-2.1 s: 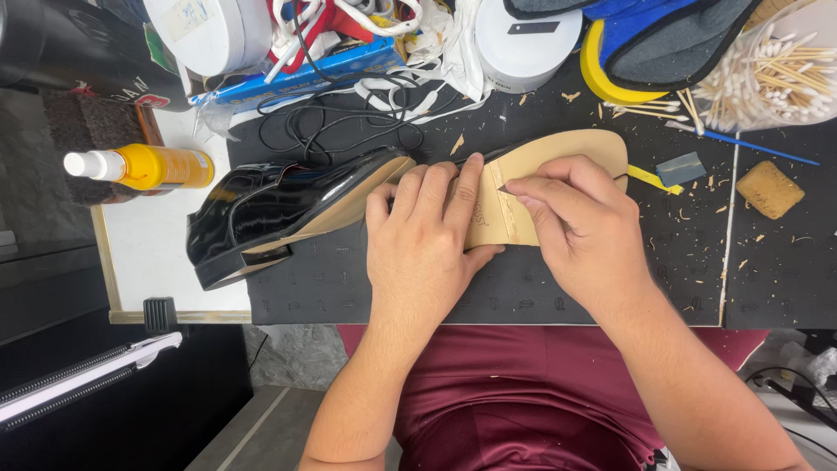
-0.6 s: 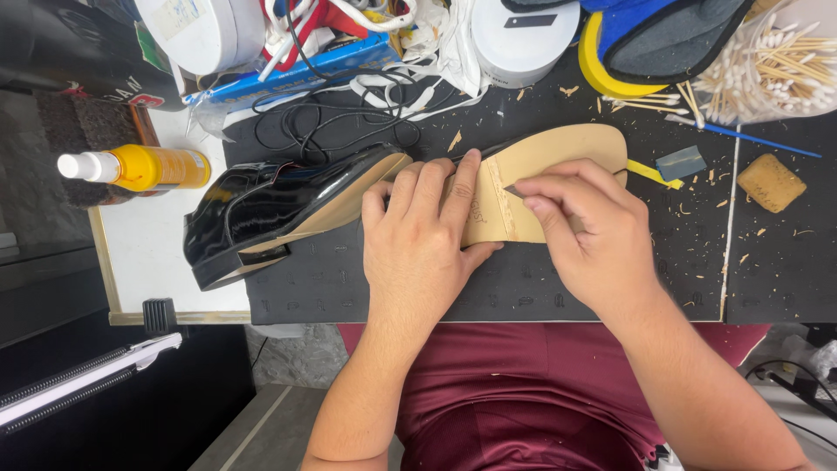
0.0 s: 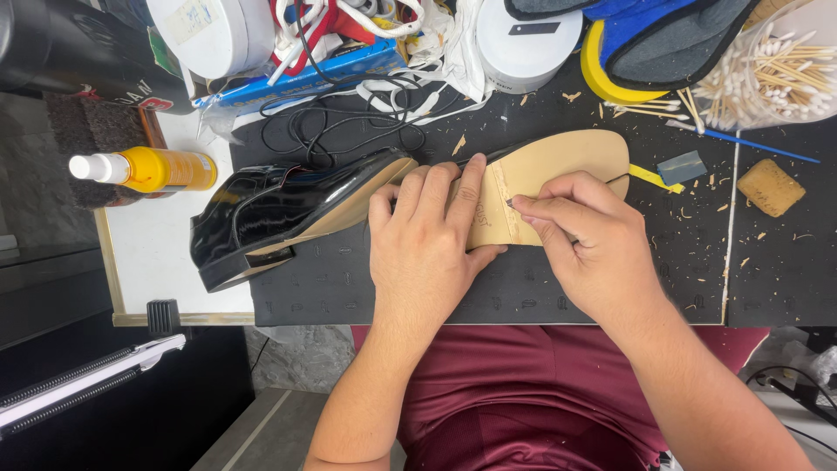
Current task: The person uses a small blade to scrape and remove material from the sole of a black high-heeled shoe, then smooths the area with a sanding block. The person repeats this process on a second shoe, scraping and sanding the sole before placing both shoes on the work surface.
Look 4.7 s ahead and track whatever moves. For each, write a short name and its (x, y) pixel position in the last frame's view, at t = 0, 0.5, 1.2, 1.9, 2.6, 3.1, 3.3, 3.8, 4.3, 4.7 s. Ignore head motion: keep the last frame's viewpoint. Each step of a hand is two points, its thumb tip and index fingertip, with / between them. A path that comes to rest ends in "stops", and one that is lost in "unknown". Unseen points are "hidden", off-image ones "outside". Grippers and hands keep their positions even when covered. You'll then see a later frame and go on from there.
small metal blade: (511, 203) (515, 215) (512, 203) (515, 217) (525, 231) (506, 181) (506, 185) (512, 204) (518, 197) (514, 206)
right hand: (530, 217)/(519, 200) (537, 224)/(525, 209) (536, 216)/(520, 198) (533, 231)/(521, 220) (543, 241)/(531, 219) (528, 188)/(515, 175) (525, 198)/(513, 183) (529, 217)/(524, 211) (539, 209)/(528, 192) (534, 219)/(520, 203)

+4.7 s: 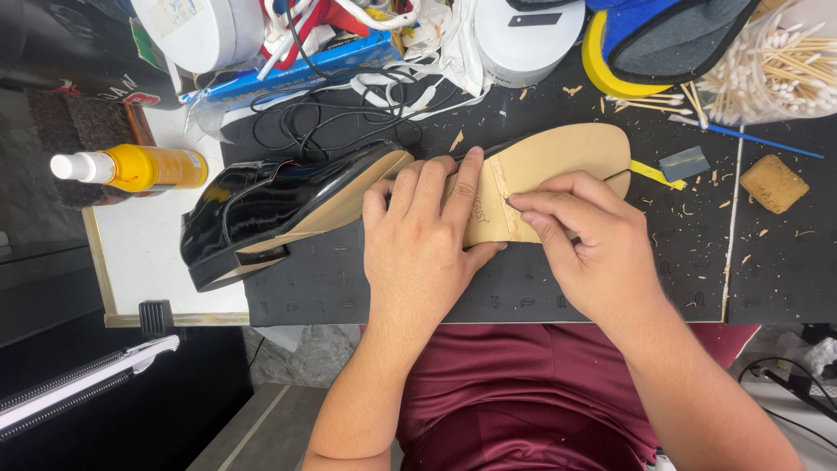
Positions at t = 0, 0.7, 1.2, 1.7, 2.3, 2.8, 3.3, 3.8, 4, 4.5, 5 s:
small metal blade: (511, 203) (559, 175) (561, 175) (540, 196) (498, 150) (491, 144) (494, 156) (497, 152) (496, 150) (499, 179) (501, 178)
left hand: (496, 251)/(474, 149) (507, 225)/(503, 181) (499, 185)/(495, 176) (488, 169)/(480, 162) (488, 243)/(463, 141) (488, 244)/(465, 142) stops
right hand: (532, 215)/(518, 200) (570, 186)/(565, 172) (567, 186)/(568, 174) (552, 198)/(553, 196) (509, 159)/(514, 150) (505, 161)/(499, 145) (502, 163)/(506, 153) (501, 158)/(505, 149) (498, 160)/(501, 145) (515, 189)/(507, 174) (519, 186)/(507, 175)

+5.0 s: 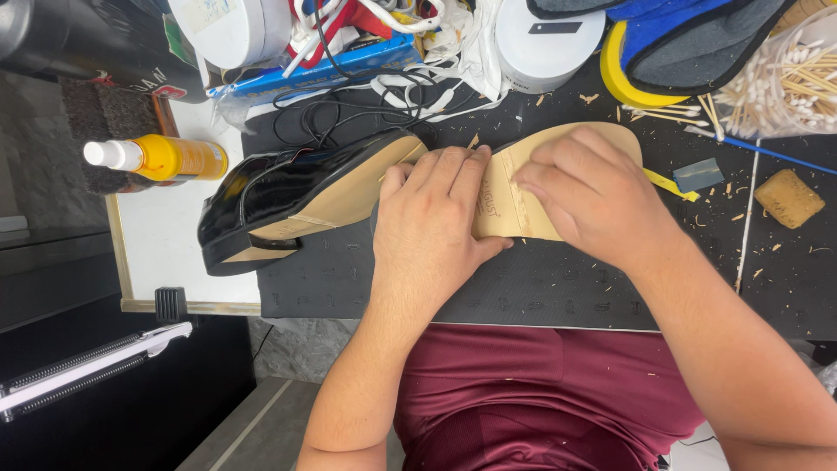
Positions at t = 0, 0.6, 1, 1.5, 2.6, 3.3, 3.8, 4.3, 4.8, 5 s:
small metal blade: (514, 181) (517, 198) (515, 195) (517, 204) (518, 211) (524, 215) (526, 224) (524, 219) (526, 225) (527, 240)
right hand: (531, 190)/(520, 178) (533, 205)/(525, 194) (530, 205)/(525, 191) (532, 214)/(526, 200) (530, 217)/(528, 205) (538, 225)/(532, 212) (539, 234)/(533, 219) (536, 230)/(534, 216) (539, 238)/(535, 224) (542, 251)/(535, 237)

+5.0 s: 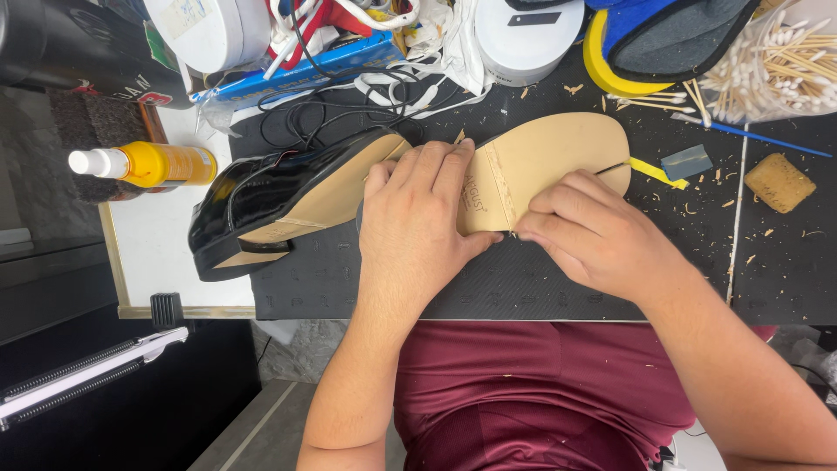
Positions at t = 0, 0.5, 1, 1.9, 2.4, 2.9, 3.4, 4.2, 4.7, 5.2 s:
small metal blade: (517, 233) (563, 199) (653, 185) (552, 214) (533, 208) (532, 207) (532, 205) (528, 207) (523, 201) (521, 198)
left hand: (494, 242)/(468, 142) (509, 240)/(500, 238) (482, 238)/(455, 120) (503, 239)/(479, 133) (493, 222)/(476, 121) stops
right hand: (533, 243)/(524, 229) (573, 201)/(574, 195) (662, 192)/(669, 184) (561, 231)/(571, 217) (548, 224)/(547, 202) (540, 227)/(541, 197) (541, 222)/(540, 198) (538, 224)/(530, 206) (535, 222)/(527, 202) (533, 222)/(526, 200)

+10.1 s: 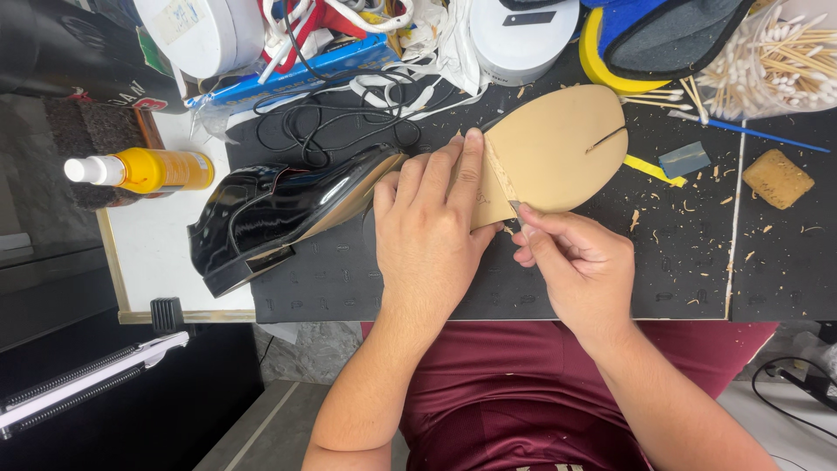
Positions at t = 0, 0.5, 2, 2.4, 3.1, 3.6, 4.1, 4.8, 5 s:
small metal blade: (517, 209) (517, 212) (534, 181) (505, 169) hidden hidden hidden (514, 206) (518, 209)
left hand: (488, 231)/(471, 130) (488, 233)/(471, 129) (518, 235)/(499, 195) (497, 234)/(474, 141) (495, 221)/(473, 168) stops
right hand: (530, 228)/(522, 208) (531, 228)/(522, 209) (554, 187)/(549, 172) (521, 173)/(512, 165) (518, 160)/(506, 154) (518, 164)/(508, 158) (530, 192)/(516, 181) (545, 212)/(523, 195) (543, 213)/(528, 200)

